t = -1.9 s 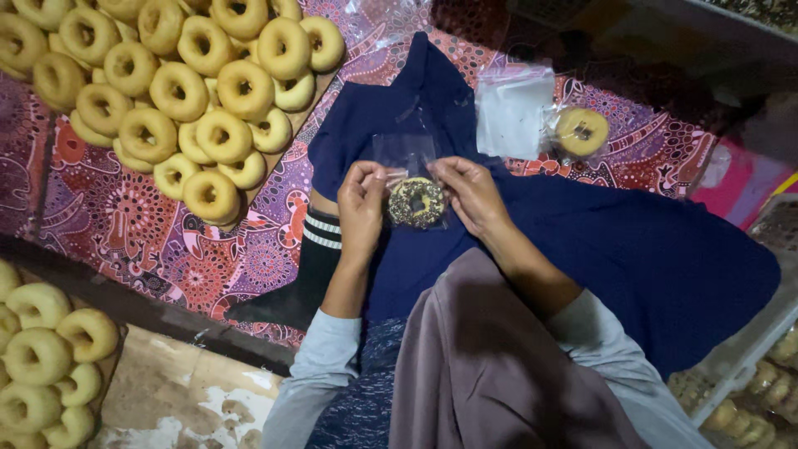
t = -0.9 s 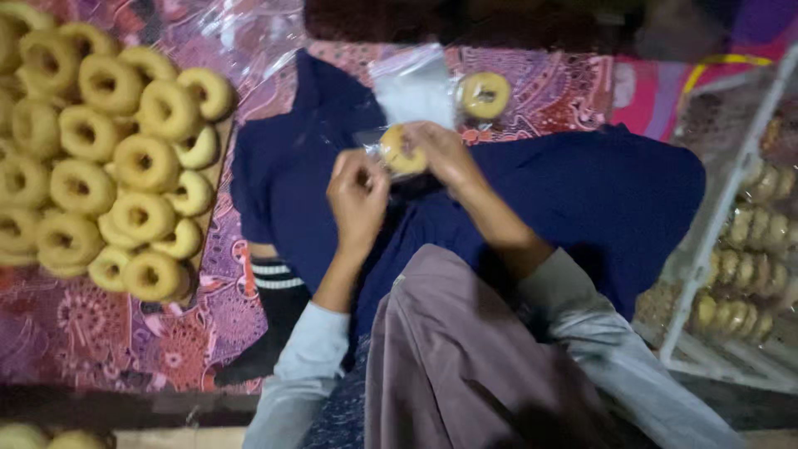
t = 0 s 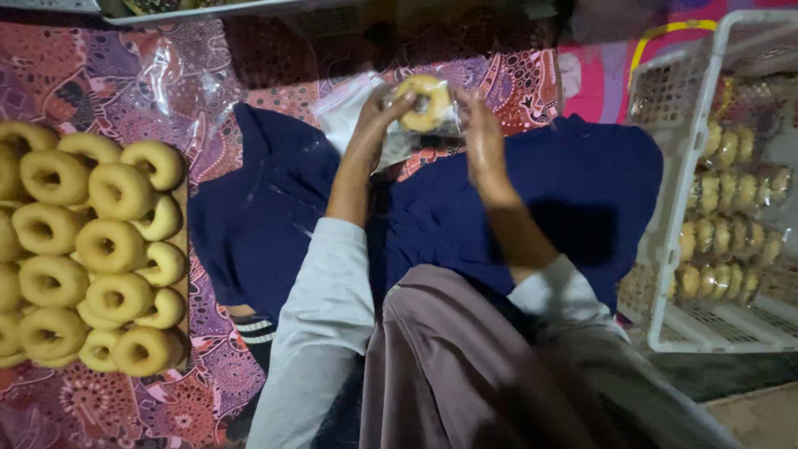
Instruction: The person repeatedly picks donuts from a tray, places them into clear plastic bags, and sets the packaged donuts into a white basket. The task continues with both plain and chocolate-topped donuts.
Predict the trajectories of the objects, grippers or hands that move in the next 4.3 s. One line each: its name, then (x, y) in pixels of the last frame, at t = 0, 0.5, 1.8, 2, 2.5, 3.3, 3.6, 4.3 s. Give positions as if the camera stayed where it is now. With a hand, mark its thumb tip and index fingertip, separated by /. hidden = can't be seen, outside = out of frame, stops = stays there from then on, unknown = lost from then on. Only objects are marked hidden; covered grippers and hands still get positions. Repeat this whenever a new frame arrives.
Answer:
bagged chocolate sprinkle donut: (423, 102) (366, 127) hidden hidden hidden hidden hidden hidden
small stack of bagged donuts: (426, 115) (400, 123) hidden hidden hidden hidden hidden hidden
stack of clear plastic bags: (349, 115) (349, 115) (368, 121) (374, 120) (370, 131) (374, 120) stops
clear plastic bag: hidden hidden hidden hidden (339, 96) outside outside outside
left hand: (411, 95)/(407, 89) (339, 118)/(369, 95) (343, 122)/(343, 111) (350, 119)/(352, 111) (339, 94)/(327, 71) outside outside outside
right hand: (474, 92)/(452, 86) (476, 117)/(470, 105) unknown

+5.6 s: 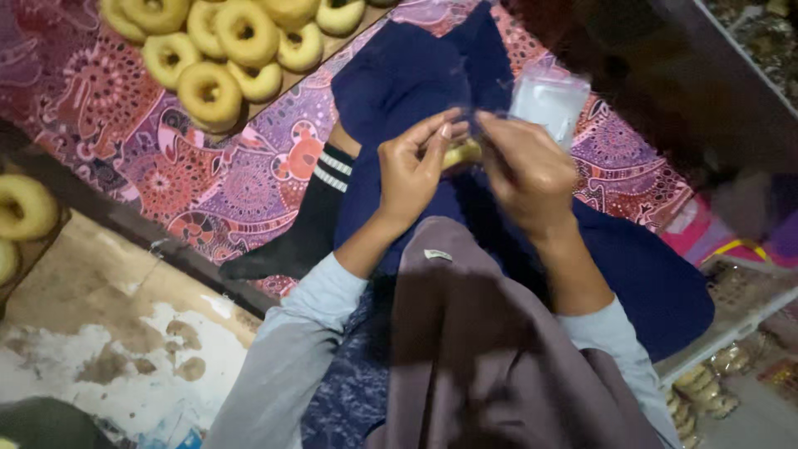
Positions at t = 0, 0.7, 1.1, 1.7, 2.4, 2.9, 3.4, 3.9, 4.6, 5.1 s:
chocolate sprinkle donut: (460, 155) (441, 153) (428, 173) (511, 106) (585, 167) stops
chocolate sprinkle donut: hidden hidden hidden hidden outside outside outside outside (536, 29) (464, 99)
clear plastic bag: (459, 135) (455, 136) (425, 154) (503, 108) (581, 172) stops
clear plastic bag: hidden hidden hidden hidden (612, 80) (684, 34) (551, 6) (530, 16) outside (488, 90)
left hand: (446, 135)/(456, 122) (489, 184)/(484, 156) (393, 127)/(413, 134) (511, 110)/(502, 111) (598, 89)/(614, 62) (618, 67)/(641, 46) outside outside outside (446, 96)/(452, 88)
right hand: (494, 150)/(495, 124) (473, 181)/(476, 155) (471, 141)/(455, 142) (541, 127)/(545, 119) (595, 80)/(594, 73) (632, 66)/(649, 36) outside outside (548, 53)/(608, 4) (482, 119)/(520, 71)

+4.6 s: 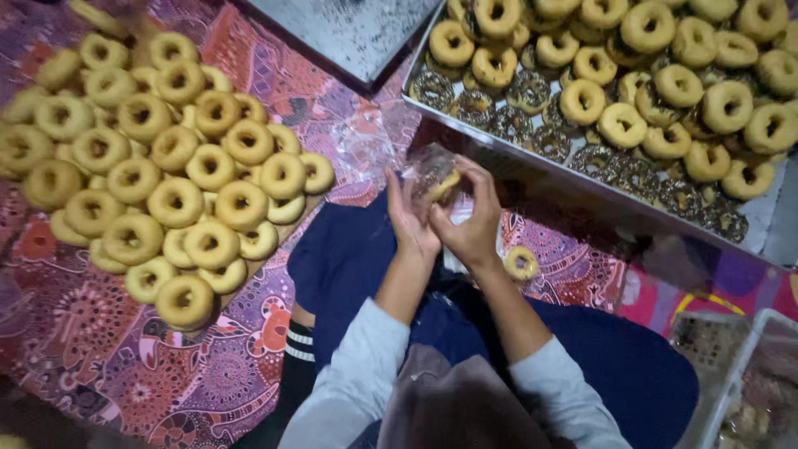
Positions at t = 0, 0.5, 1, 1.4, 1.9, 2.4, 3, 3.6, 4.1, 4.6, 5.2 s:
chocolate sprinkle donut: (434, 178) (392, 245) (375, 297) (390, 294) (391, 293) (372, 273) (518, 262) stops
stack of clear plastic bags: (459, 249) (459, 249) (459, 249) (459, 249) (459, 249) (459, 249) (459, 249) (459, 249) (481, 224) (474, 224) (475, 230)
crinkled clear plastic bag: (365, 140) (365, 140) (365, 140) (365, 140) (365, 140) (365, 140) (365, 140) (437, 188) (377, 172) hidden hidden
clear plastic bag: (426, 175) (391, 247) (371, 292) (389, 286) (393, 275) (378, 272) (517, 261) (512, 265) stops
left hand: (389, 174)/(414, 153) (367, 256)/(371, 248) (352, 272)/(356, 261) (363, 278)/(367, 273) (341, 287)/(343, 272) (347, 292)/(350, 304) (431, 191)/(422, 182) (432, 220)/(436, 214) (381, 149)/(371, 141) (463, 206)/(459, 205) (458, 208)/(456, 201)
right hand: (438, 203)/(462, 166) (402, 265)/(416, 225) (371, 290)/(364, 274) (411, 246)/(404, 222) (401, 291)/(392, 272) (418, 268)/(419, 276) (523, 251)/(534, 239) (450, 191)/(443, 192) (506, 206)/(507, 206) (500, 250)/(515, 221) (498, 235)/(506, 224)

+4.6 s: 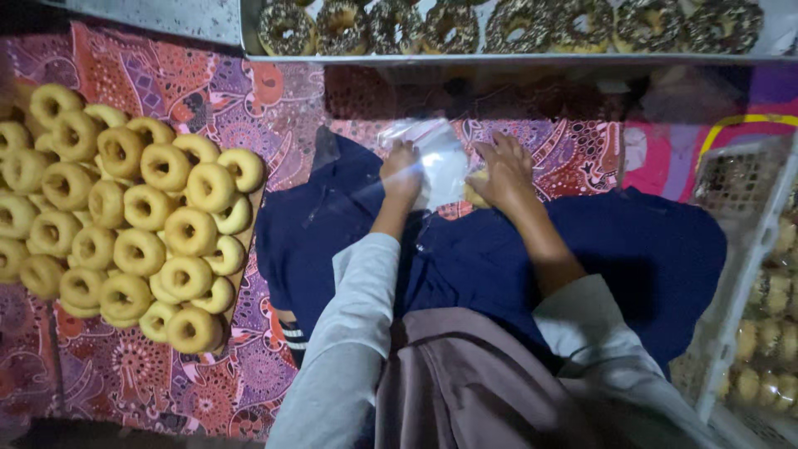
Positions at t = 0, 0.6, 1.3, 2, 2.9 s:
stack of clear plastic bags: (433, 162) (436, 170) (429, 167) (412, 174) (412, 174)
clear plastic bag: hidden hidden (433, 127) (391, 194) (324, 143)
left hand: (414, 147)/(411, 146) (411, 151)/(406, 143) (424, 181)/(424, 165) (386, 190)/(382, 184) (300, 131)/(298, 126)
right hand: (466, 184)/(473, 145) (457, 169)/(463, 152) (442, 133)/(436, 135) (411, 195)/(407, 181) (408, 39)/(421, 33)

